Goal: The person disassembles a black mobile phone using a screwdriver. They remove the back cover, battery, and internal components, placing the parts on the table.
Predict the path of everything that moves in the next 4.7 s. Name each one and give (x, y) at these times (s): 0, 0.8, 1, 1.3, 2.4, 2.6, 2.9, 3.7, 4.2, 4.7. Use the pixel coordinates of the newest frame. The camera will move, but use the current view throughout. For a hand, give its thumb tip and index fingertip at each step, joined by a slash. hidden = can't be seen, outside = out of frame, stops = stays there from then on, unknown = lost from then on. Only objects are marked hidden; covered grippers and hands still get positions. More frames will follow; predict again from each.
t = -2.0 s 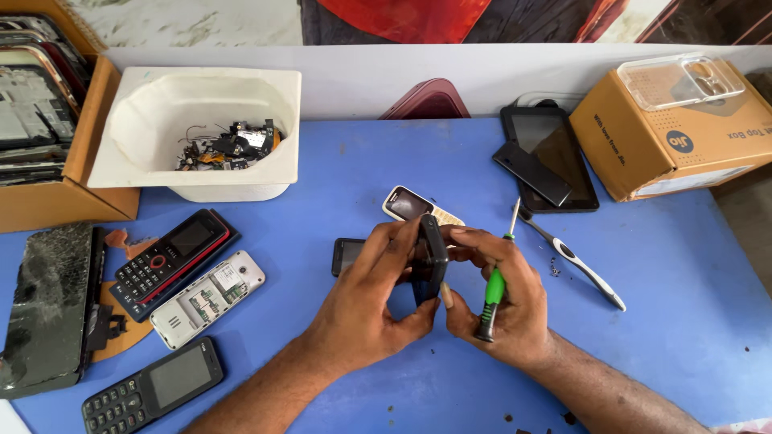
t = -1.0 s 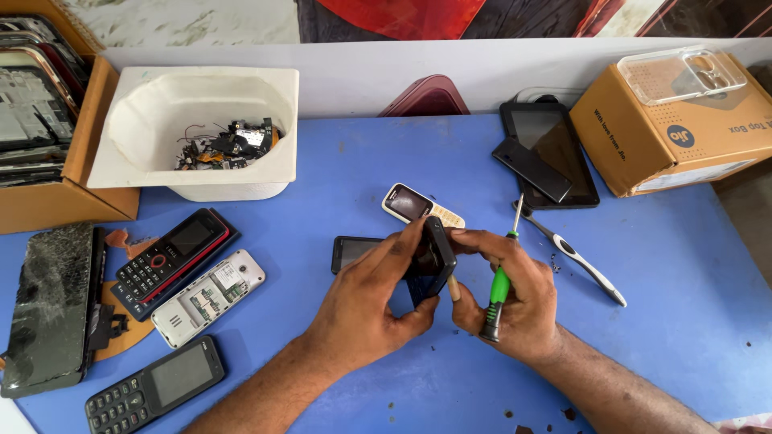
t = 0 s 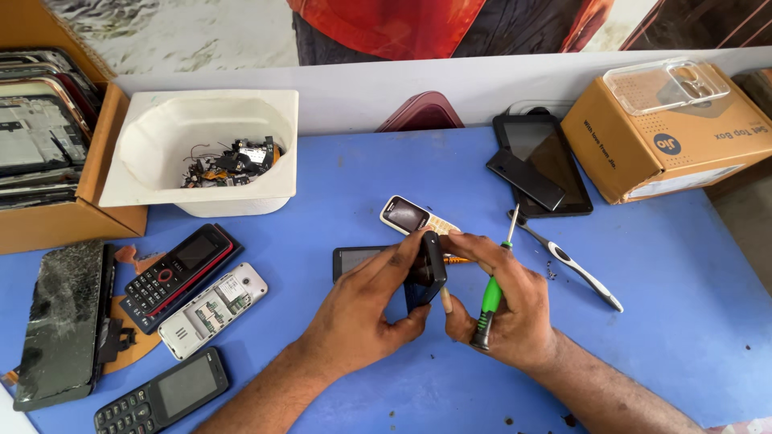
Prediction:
green-handled screwdriver: (493, 288) (504, 277) (500, 275) (498, 274) (504, 281) (504, 281) (507, 278) (500, 279) (496, 281) (501, 287)
right hand: (440, 298)/(461, 233) (446, 290)/(462, 227) (441, 290)/(456, 225) (441, 291)/(453, 225) (452, 288)/(462, 230) stops

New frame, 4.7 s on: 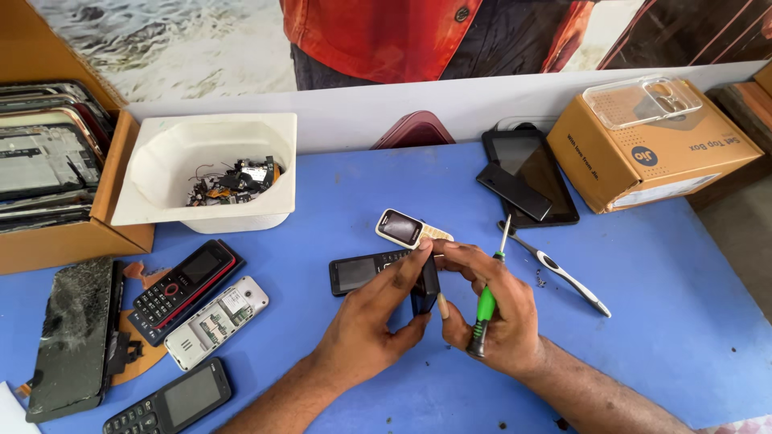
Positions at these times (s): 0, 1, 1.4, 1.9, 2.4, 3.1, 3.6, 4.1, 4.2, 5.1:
black mobile phone: (427, 281) (428, 284) (426, 303) (416, 298) (411, 300) (402, 268) (397, 251) (415, 279) (417, 282) (401, 288)
green-handled screwdriver: (489, 295) (496, 286) (504, 266) (511, 266) (491, 271) (435, 276) (500, 274) (482, 299) (477, 297) (494, 310)
left hand: (426, 322)/(424, 238) (434, 325)/(415, 233) (426, 337)/(436, 262) (411, 323)/(423, 252) (413, 327)/(413, 235) (420, 258)/(403, 195) (422, 250)/(416, 205) (396, 298)/(403, 248) (389, 297)/(403, 254) (414, 302)/(417, 286)
right hand: (441, 301)/(449, 247) (440, 305)/(454, 246) (452, 278)/(463, 237) (456, 274)/(472, 234) (433, 293)/(452, 245) (422, 300)/(408, 269) (473, 308)/(470, 261) (445, 311)/(435, 256) (442, 310)/(431, 257) (443, 312)/(440, 279)

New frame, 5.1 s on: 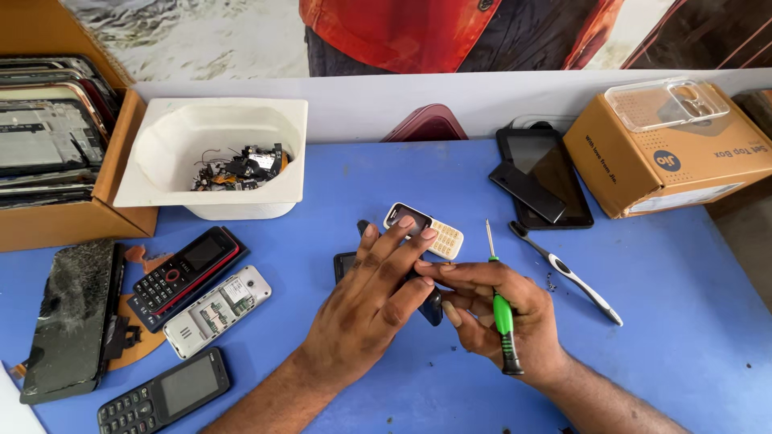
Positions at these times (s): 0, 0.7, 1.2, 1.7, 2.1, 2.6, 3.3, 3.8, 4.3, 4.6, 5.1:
black mobile phone: (408, 280) (410, 280) (418, 303) (433, 310) (431, 309) (434, 309) (446, 317) (445, 313) (438, 297) stops
green-handled screwdriver: (502, 307) (505, 318) (508, 320) (508, 327) (509, 332) (508, 334) (507, 357) (506, 353) (502, 325) stops
left hand: (421, 295)/(426, 278) (428, 297)/(430, 284) (420, 287)/(418, 284) (428, 313)/(428, 271) (427, 325)/(428, 264) (429, 322)/(428, 262) (435, 325)/(434, 267) (440, 337)/(434, 265) (446, 342)/(424, 251) (443, 336)/(422, 252) (441, 332)/(425, 251)
right hand: (449, 307)/(448, 273) (458, 311)/(454, 283) (451, 317)/(454, 283) (446, 343)/(457, 288) (448, 341)/(457, 290) (449, 339)/(456, 291) (465, 340)/(463, 298) (463, 337)/(468, 284) (460, 320)/(463, 269) (460, 312)/(460, 268) (456, 321)/(459, 274)

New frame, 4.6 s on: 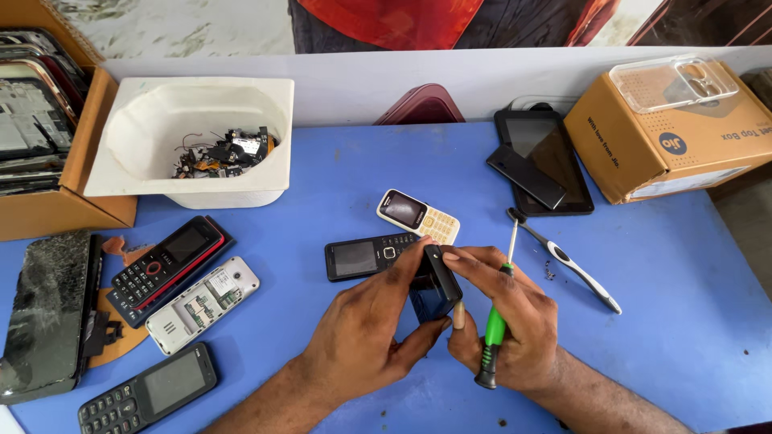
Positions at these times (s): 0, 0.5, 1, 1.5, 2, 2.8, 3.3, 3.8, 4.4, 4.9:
black mobile phone: (437, 285) (435, 282) (432, 283) (425, 283) (428, 287) (436, 284) (428, 286) (429, 278) (417, 270) (416, 266)
green-handled screwdriver: (497, 316) (502, 314) (499, 315) (493, 308) (484, 308) (494, 308) (489, 313) (486, 313) (477, 296) (475, 283)
left hand: (439, 325)/(417, 237) (438, 320)/(420, 236) (424, 320)/(419, 235) (418, 316)/(415, 238) (415, 306)/(416, 243) (412, 286)/(427, 232) (425, 306)/(415, 234) (435, 321)/(417, 234) (429, 313)/(405, 224) (425, 303)/(404, 219)
right hand: (457, 300)/(457, 254) (453, 309)/(456, 260) (455, 308)/(456, 262) (456, 296)/(458, 254) (451, 306)/(446, 265) (457, 310)/(465, 269) (439, 308)/(453, 262) (436, 298)/(454, 255) (431, 291)/(439, 248) (427, 289)/(436, 230)

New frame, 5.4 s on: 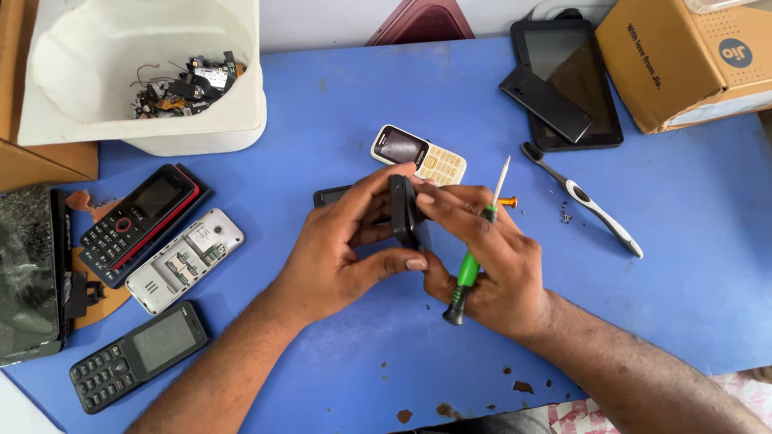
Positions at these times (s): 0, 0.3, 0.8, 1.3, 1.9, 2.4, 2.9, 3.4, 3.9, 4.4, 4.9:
black mobile phone: (407, 217) (403, 222) (395, 225) (391, 220) (390, 217) (383, 213) (360, 204) (366, 204) (364, 205) (359, 204) (350, 198)
green-handled screwdriver: (474, 253) (475, 263) (465, 270) (459, 265) (457, 262) (502, 260) (484, 309) (468, 309) (459, 309) (446, 313) (448, 315)
left hand: (418, 259)/(406, 166) (421, 265)/(409, 173) (416, 268)/(401, 181) (415, 260)/(395, 183) (411, 257)/(391, 179) (391, 227)/(371, 164) (354, 199)/(338, 154) (362, 199)/(344, 156) (374, 205)/(350, 162) (367, 202)/(343, 161) (354, 195)/(328, 154)
right hand: (427, 251)/(430, 196) (425, 258)/(431, 207) (424, 254)/(418, 213) (424, 258)/(410, 209) (426, 258)/(410, 209) (459, 258)/(473, 205) (478, 294)/(458, 260) (450, 276)/(436, 264) (441, 275)/(427, 264) (431, 281)/(420, 269) (435, 283)/(422, 274)

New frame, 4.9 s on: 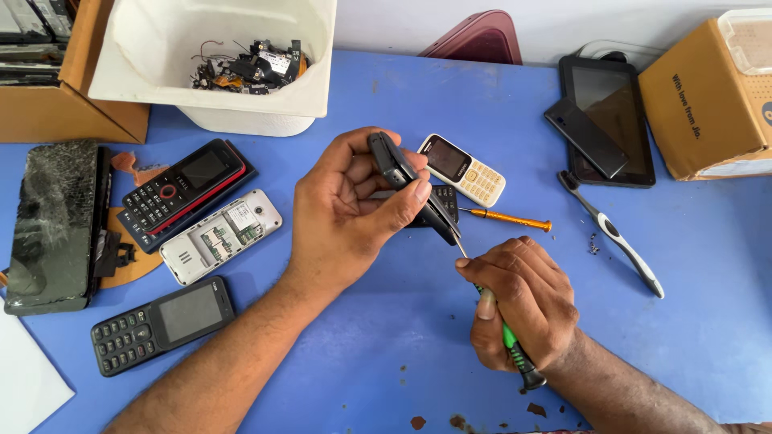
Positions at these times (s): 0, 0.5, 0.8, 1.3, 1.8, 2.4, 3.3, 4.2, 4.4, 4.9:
black mobile phone: (413, 189) (414, 188) (416, 180) (410, 184) (402, 182) (401, 189) (409, 199) (411, 201) (413, 206) (399, 194)
green-handled screwdriver: (497, 316) (501, 317) (516, 300) (528, 330) (526, 318) (527, 332) (530, 343) (525, 330) (527, 322) (539, 296)
left hand: (419, 186)/(397, 144) (416, 185)/(397, 141) (406, 172)/(393, 129) (399, 159)/(392, 137) (385, 147)/(384, 132) (371, 142)/(394, 140) (377, 149)/(403, 142) (370, 153)/(409, 138) (367, 157)/(413, 138) (356, 158)/(397, 125)
right hand: (487, 283)/(473, 273) (489, 280)/(477, 275) (505, 261)/(489, 259) (515, 297)/(496, 286) (516, 284)/(497, 271) (512, 316)/(494, 290) (518, 314)/(499, 300) (504, 298)/(497, 278) (511, 291)/(498, 271) (514, 256)/(522, 240)

